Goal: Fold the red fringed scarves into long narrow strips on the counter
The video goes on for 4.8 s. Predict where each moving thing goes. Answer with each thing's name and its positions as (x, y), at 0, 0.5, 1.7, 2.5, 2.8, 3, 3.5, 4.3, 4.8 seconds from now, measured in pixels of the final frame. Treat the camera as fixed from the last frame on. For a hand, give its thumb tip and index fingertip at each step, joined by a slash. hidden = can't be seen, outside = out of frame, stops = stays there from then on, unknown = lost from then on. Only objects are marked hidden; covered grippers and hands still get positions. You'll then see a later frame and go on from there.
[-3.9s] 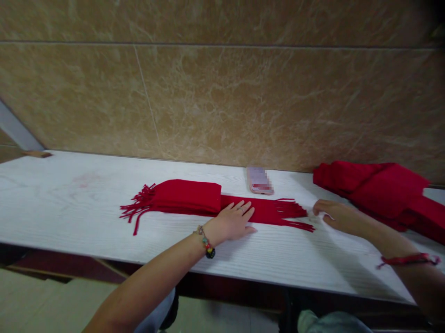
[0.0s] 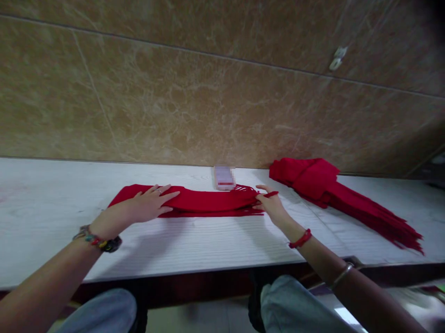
red fringed scarf: (189, 202) (180, 195) (176, 196) (175, 196) (175, 196) (175, 195) (182, 201) (174, 197) (175, 197)
left hand: (170, 208)/(179, 193) (203, 207)/(212, 205) (196, 204)/(209, 202) (196, 208)/(209, 205) (194, 208)/(211, 204) (196, 204)/(209, 200) (168, 192)/(190, 191) (199, 209)/(218, 203) (196, 206)/(217, 203)
right hand: (256, 198)/(256, 188) (249, 200)/(241, 191) (252, 205)/(243, 205) (252, 204)/(243, 204) (253, 201)/(244, 201) (252, 198)/(245, 198) (240, 204)/(230, 202) (244, 197)/(230, 188) (257, 197)/(244, 193)

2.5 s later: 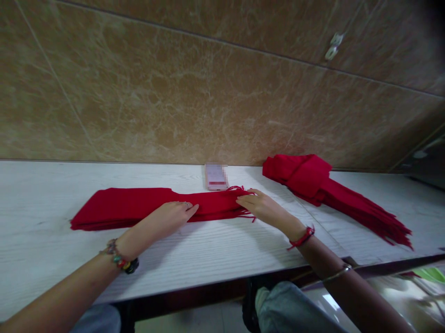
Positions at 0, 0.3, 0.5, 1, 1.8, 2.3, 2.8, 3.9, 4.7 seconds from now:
left hand: (183, 213)/(198, 209) (181, 213)/(200, 207) (183, 208)/(198, 203) (148, 198)/(176, 195) (187, 213)/(208, 205) (184, 210)/(207, 206) (180, 214)/(207, 208) stops
right hand: (245, 205)/(235, 206) (245, 203)/(236, 203) (244, 200)/(237, 199) (231, 207)/(221, 205) (236, 198)/(221, 189) (249, 198)/(236, 194) (255, 208)/(250, 213) (225, 196)/(220, 190) (257, 196)/(254, 199)

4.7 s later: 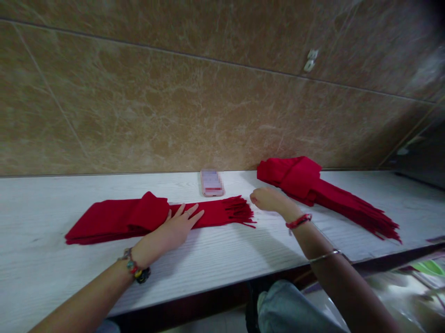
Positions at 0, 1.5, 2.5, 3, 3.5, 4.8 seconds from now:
red fringed scarf: (154, 213) (155, 211) (151, 210) (152, 211) (149, 204) (154, 209)
right hand: (253, 200)/(250, 203) (220, 224)/(209, 206) (229, 208)/(223, 204) (228, 216)/(224, 219) (215, 204)/(213, 192) (238, 205)/(226, 200)

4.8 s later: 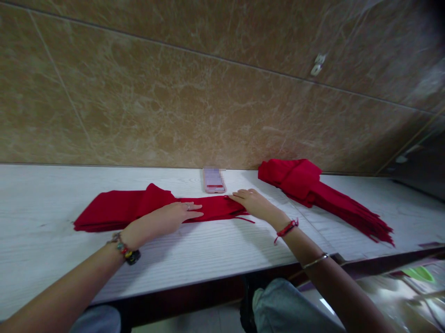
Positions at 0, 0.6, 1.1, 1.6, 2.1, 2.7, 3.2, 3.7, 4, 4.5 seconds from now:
red fringed scarf: (158, 202) (159, 204) (159, 207) (160, 206) (160, 207) (158, 207) (158, 206) (159, 207) (158, 205) (179, 212)
left hand: (182, 215)/(205, 217) (208, 215)/(209, 217) (213, 219)/(215, 205) (213, 219)/(214, 205) (213, 218)/(214, 205) (213, 218)/(214, 205) (212, 218)/(214, 205) (213, 218)/(215, 204) (200, 220)/(201, 199) (125, 229)/(132, 194)
right hand: (239, 203)/(228, 197) (247, 210)/(231, 201) (258, 206)/(254, 209) (241, 201)/(237, 204) (230, 196)/(224, 197) (231, 204)/(225, 204) (242, 215)/(236, 219) (254, 206)/(247, 202) (214, 216)/(212, 199) (220, 217)/(217, 201)

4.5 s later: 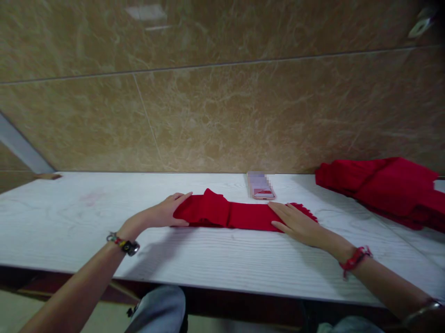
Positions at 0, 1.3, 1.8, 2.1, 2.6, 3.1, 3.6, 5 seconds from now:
red fringed scarf: (229, 214) (247, 213) (231, 212) (229, 210) (228, 210) (225, 209) (222, 209) (211, 206)
left hand: (188, 224)/(191, 194) (182, 209)/(172, 185) (122, 203)/(116, 186) (123, 204)/(118, 189) (196, 217)/(210, 203) (200, 211)/(212, 210) (190, 218)/(206, 214) (254, 221)/(256, 206)
right hand: (272, 224)/(266, 207) (312, 225)/(302, 208) (312, 226)/(303, 208) (320, 224)/(310, 207) (290, 228)/(279, 213) (294, 223)/(273, 218) (295, 223)/(275, 216) (322, 220)/(314, 201)

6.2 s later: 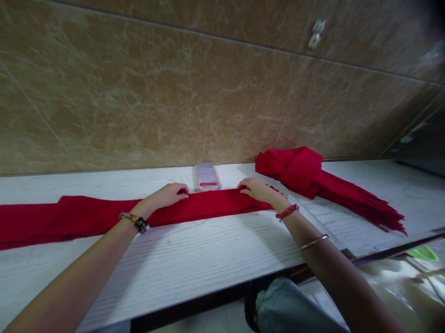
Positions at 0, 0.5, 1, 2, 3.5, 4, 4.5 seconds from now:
red fringed scarf: (125, 209) (130, 212) (128, 214) (142, 212) (136, 211) (162, 214) (158, 214)
left hand: (188, 195)/(188, 196) (189, 222)/(198, 207) (182, 215)/(194, 212) (200, 218)/(208, 205) (180, 218)/(187, 204) (121, 204)/(127, 190) (14, 239)/(28, 227)
right hand: (241, 189)/(236, 190) (248, 214)/(239, 199) (245, 210)/(237, 207) (231, 207)/(228, 193) (271, 209)/(264, 184) (206, 214)/(199, 193) (164, 234)/(157, 215)

